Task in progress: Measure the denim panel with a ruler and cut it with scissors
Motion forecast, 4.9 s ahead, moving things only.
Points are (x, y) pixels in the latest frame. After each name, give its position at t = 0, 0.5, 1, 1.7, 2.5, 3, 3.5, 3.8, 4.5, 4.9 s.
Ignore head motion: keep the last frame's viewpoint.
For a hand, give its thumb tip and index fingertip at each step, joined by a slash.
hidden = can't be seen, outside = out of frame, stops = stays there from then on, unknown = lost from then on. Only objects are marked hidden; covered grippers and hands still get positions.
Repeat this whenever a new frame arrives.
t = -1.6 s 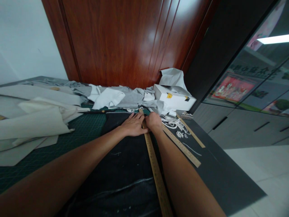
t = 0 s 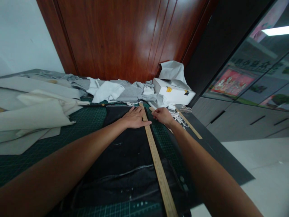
long wooden ruler: (156, 158) (156, 163) (160, 172) (158, 172) (158, 174) (158, 170) (158, 164) (159, 163) (155, 159) (155, 156)
medium wooden ruler: (172, 131) (172, 131) (172, 131) (172, 131) (172, 131) (172, 131) (172, 131) (172, 131) (186, 120) (184, 125)
right hand: (151, 114)/(152, 114) (165, 144)/(165, 148) (181, 194)/(179, 187) (176, 185)/(176, 189) (178, 187)/(174, 187) (164, 146)/(159, 145) (144, 115)/(145, 114) (164, 112)/(164, 112) (185, 124)/(185, 122) (185, 129)/(186, 128)

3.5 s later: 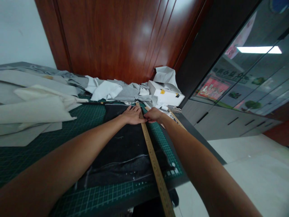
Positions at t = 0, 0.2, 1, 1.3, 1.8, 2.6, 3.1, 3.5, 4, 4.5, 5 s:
long wooden ruler: (153, 157) (154, 156) (150, 153) (150, 150) (151, 149) (151, 146) (151, 146) (151, 146) (151, 147) (153, 150) (154, 152)
medium wooden ruler: (166, 126) (166, 126) (177, 118) (175, 122) (171, 117) stops
left hand: (148, 120)/(142, 111) (148, 120)/(142, 111) (148, 119)/(141, 110) (147, 120)/(142, 110) (147, 120)/(141, 110) (148, 120)/(142, 110) (148, 121)/(141, 109) (148, 121)/(142, 109) (144, 116)/(142, 111) stops
right hand: (141, 113)/(141, 113) (158, 111)/(158, 112) (176, 123)/(176, 121) (176, 127)/(176, 126) (152, 114)/(153, 111) (140, 107)/(142, 105) (139, 107)/(140, 105) (139, 107)/(140, 105) (139, 107)/(140, 104) (139, 108)/(140, 106) (140, 110)/(141, 108)

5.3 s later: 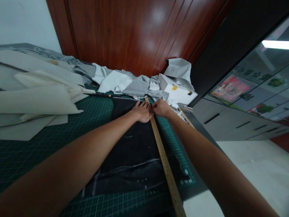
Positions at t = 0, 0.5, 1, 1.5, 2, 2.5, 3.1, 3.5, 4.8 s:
long wooden ruler: (163, 154) (164, 159) (160, 152) (159, 147) (160, 148) (160, 148) (161, 150) (162, 154) (164, 163)
small pink tailor's chalk: hidden (155, 116) (153, 103) hidden hidden hidden hidden hidden hidden
right hand: (150, 109)/(151, 107) (155, 114)/(156, 113) (152, 103)/(153, 101) (148, 101)/(150, 99) (148, 103)/(148, 100) (147, 104)/(148, 101) (149, 107)/(150, 105) (150, 109)/(151, 107) (169, 146)/(167, 148)

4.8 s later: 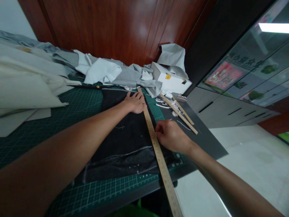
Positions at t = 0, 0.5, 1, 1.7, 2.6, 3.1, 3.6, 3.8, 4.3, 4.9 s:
small pink tailor's chalk: hidden hidden hidden hidden hidden (184, 161) (167, 161) (165, 158) (161, 149) (174, 166)
right hand: (161, 134)/(158, 136) (168, 158)/(168, 165) (172, 185)/(175, 190) (177, 167)/(176, 158) (179, 181)/(186, 183) (183, 160)/(180, 162) (169, 163)/(168, 164) (168, 159)/(165, 161) (166, 153)/(162, 154) (180, 168)/(173, 167)

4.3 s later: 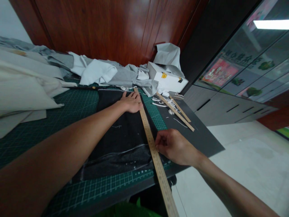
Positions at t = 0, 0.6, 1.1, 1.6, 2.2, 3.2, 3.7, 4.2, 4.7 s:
long wooden ruler: (154, 149) (154, 149) (154, 149) (154, 149) (153, 149) (150, 138) (151, 138) stops
small pink tailor's chalk: (157, 146) (168, 163) (172, 168) (160, 141) (161, 134) hidden hidden hidden hidden
right hand: (161, 151)/(158, 151) (175, 164)/(168, 164) (174, 167)/(172, 174) (159, 139)/(161, 140) (159, 135)/(159, 136) (138, 92)/(139, 89) (137, 93)/(138, 91) (136, 94)/(138, 92) (139, 100)/(140, 98)

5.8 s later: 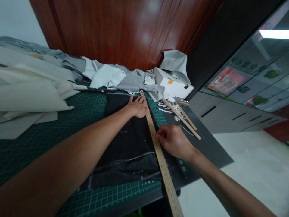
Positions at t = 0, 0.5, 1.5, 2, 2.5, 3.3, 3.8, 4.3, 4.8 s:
long wooden ruler: (159, 152) (160, 153) (168, 157) (170, 154) (194, 117) (152, 95) (171, 107) stops
dark denim panel: (131, 142) (131, 142) (131, 142) (131, 142) (131, 142) (129, 143) (123, 139) (116, 141) (108, 144)
small pink tailor's chalk: (158, 136) (166, 161) hidden hidden hidden hidden hidden hidden (168, 120)
left hand: (148, 108)/(146, 101) (148, 107)/(147, 101) (148, 107)/(147, 101) (150, 105)/(148, 97) (121, 106)/(120, 97) (109, 110)/(101, 112) (97, 105)/(98, 108) unknown
right hand: (160, 137)/(158, 140) (166, 165)/(169, 176) (168, 188)/(181, 193) unknown

